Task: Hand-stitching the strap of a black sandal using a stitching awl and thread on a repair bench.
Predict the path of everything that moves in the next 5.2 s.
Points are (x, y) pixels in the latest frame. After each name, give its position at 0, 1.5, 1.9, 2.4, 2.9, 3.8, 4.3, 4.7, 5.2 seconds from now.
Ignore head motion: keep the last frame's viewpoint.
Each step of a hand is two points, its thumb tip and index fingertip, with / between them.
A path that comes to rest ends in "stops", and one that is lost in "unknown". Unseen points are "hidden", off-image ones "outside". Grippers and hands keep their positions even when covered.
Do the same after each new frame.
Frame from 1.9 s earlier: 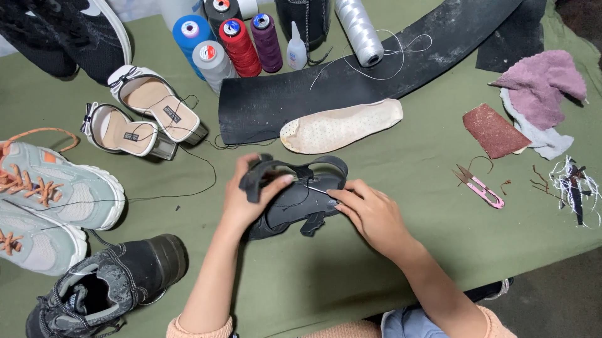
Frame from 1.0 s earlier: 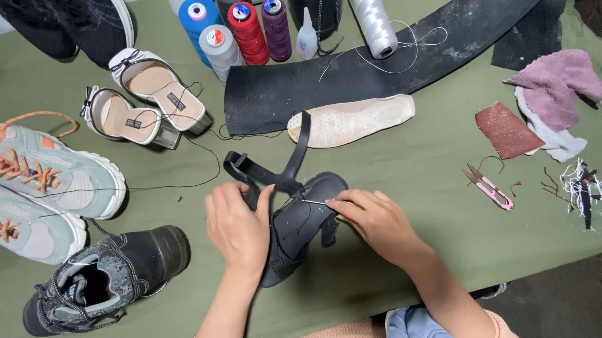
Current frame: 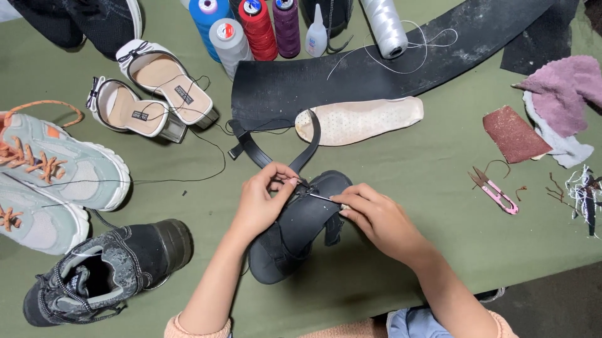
wooden-handled stitching awl: (337, 202) (329, 203) (331, 203) (335, 210) (337, 210) (330, 205) (323, 197) (323, 191) (323, 184)
black stitching thread: (296, 188) (234, 264) (233, 263) (234, 267) stops
left hand: (293, 181)/(295, 177) (303, 203)/(292, 204) (307, 202)/(290, 207) (299, 204)/(288, 203) (300, 204)/(292, 201) (294, 197)/(297, 198) (297, 196)/(298, 197) (300, 196)/(299, 198) (302, 196)/(300, 197)
right hand: (343, 209)/(335, 202) (327, 207)/(328, 199) (328, 205)/(327, 200) (330, 213)/(329, 203) (334, 212)/(332, 204) (332, 205)/(328, 201) (332, 196)/(339, 196) (330, 184)/(334, 188) (329, 167)/(338, 173)

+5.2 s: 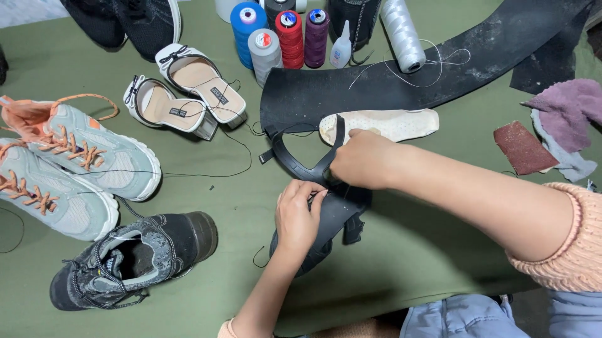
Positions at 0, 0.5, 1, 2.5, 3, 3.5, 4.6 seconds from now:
wooden-handled stitching awl: (348, 181) (348, 175) (350, 174) (359, 186) (374, 179) (411, 188) (411, 188)
black stitching thread: (257, 256) (257, 256) (257, 256) (336, 196) (259, 254) (331, 207) (339, 201)
left hand: (324, 193)/(322, 194) (326, 193)/(323, 195) (326, 194)/(324, 195) (327, 197)/(329, 193) (329, 198)/(325, 203) (335, 234)/(331, 239) (334, 202)/(310, 192)
right hand: (351, 167)/(359, 173) (353, 174)/(357, 169) (354, 174)/(359, 170) (361, 188)/(365, 187) (370, 182)/(374, 183) (350, 213)/(341, 197) (357, 212)/(350, 224)

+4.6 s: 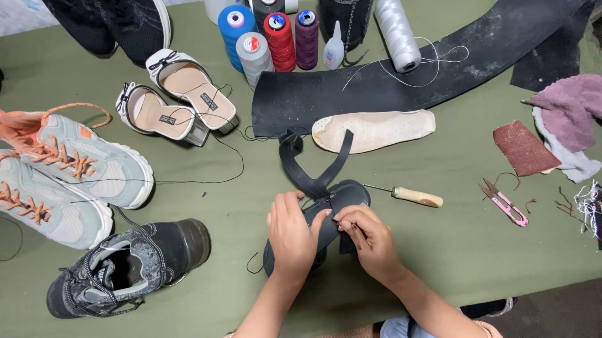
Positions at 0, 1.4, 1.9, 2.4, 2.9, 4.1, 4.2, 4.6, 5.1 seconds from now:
black sandal: (320, 223) (333, 240) (338, 246) (343, 248) (321, 232) (314, 227) (313, 227) (312, 227) (316, 233)
black stitching thread: (331, 208) (320, 216) (328, 225) (328, 237) hidden (328, 206) (327, 206) (326, 207) (303, 201)
left hand: (326, 208)/(302, 199) (311, 209)/(315, 224) (320, 207)/(318, 226) (323, 244)/(306, 248) (311, 199)/(316, 212) (296, 173)/(303, 178) (294, 179)/(293, 184) (294, 176)/(303, 179) (292, 178)/(297, 186)
right hand: (347, 221)/(341, 232) (353, 243)/(343, 244) (355, 246)/(346, 243) (357, 251)/(352, 236) (328, 229)/(323, 228) (330, 219)/(334, 236) (330, 223)/(337, 238) (332, 225)/(338, 239) (345, 231)/(341, 238)

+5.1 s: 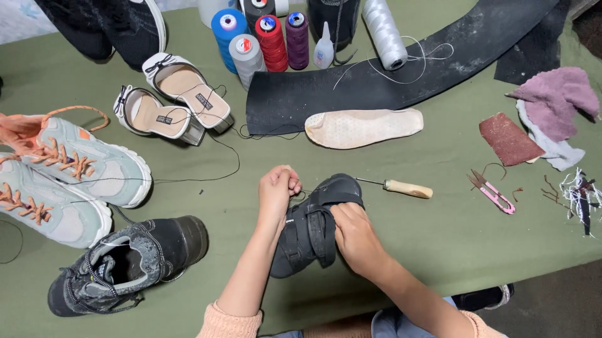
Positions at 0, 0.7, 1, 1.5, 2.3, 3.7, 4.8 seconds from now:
black sandal: (313, 225) (355, 252) (362, 258) (337, 235) (324, 232) (340, 251) (322, 223)
black stitching thread: (300, 195) (318, 227) (334, 233) (340, 212) (325, 179) (364, 254) (263, 183)
left hand: (289, 173)/(294, 181) (343, 249)/(346, 267) (361, 263)/(365, 271) (315, 192)/(319, 213) (291, 169)/(300, 185) (389, 335)/outside (306, 209)/(309, 198)
right hand: (342, 222)/(337, 229) (371, 268)/(362, 258) (375, 267)/(364, 253) (361, 239)/(357, 248) (362, 225)/(361, 240) (373, 245)/(355, 233) (355, 224)/(365, 238)

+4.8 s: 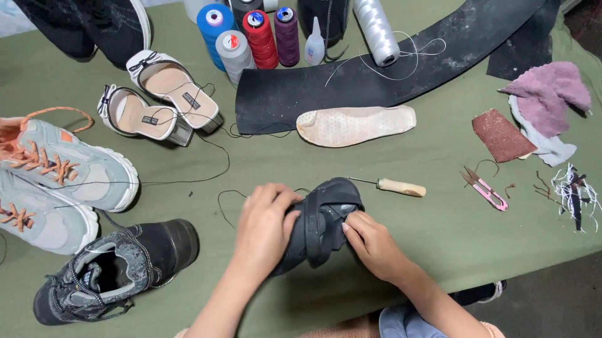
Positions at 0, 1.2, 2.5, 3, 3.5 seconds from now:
wooden-handled stitching awl: (388, 185) (405, 190) (349, 228) (341, 221) (344, 225)
left hand: (296, 212)/(299, 201) (333, 230)/(337, 230) (317, 189)/(310, 191) (316, 194)/(306, 208) (317, 196)/(312, 204)
right hand: (346, 225)/(356, 239) (410, 196)/(411, 188) (352, 237)/(344, 219) (346, 238)/(341, 221) (346, 231)/(340, 219)

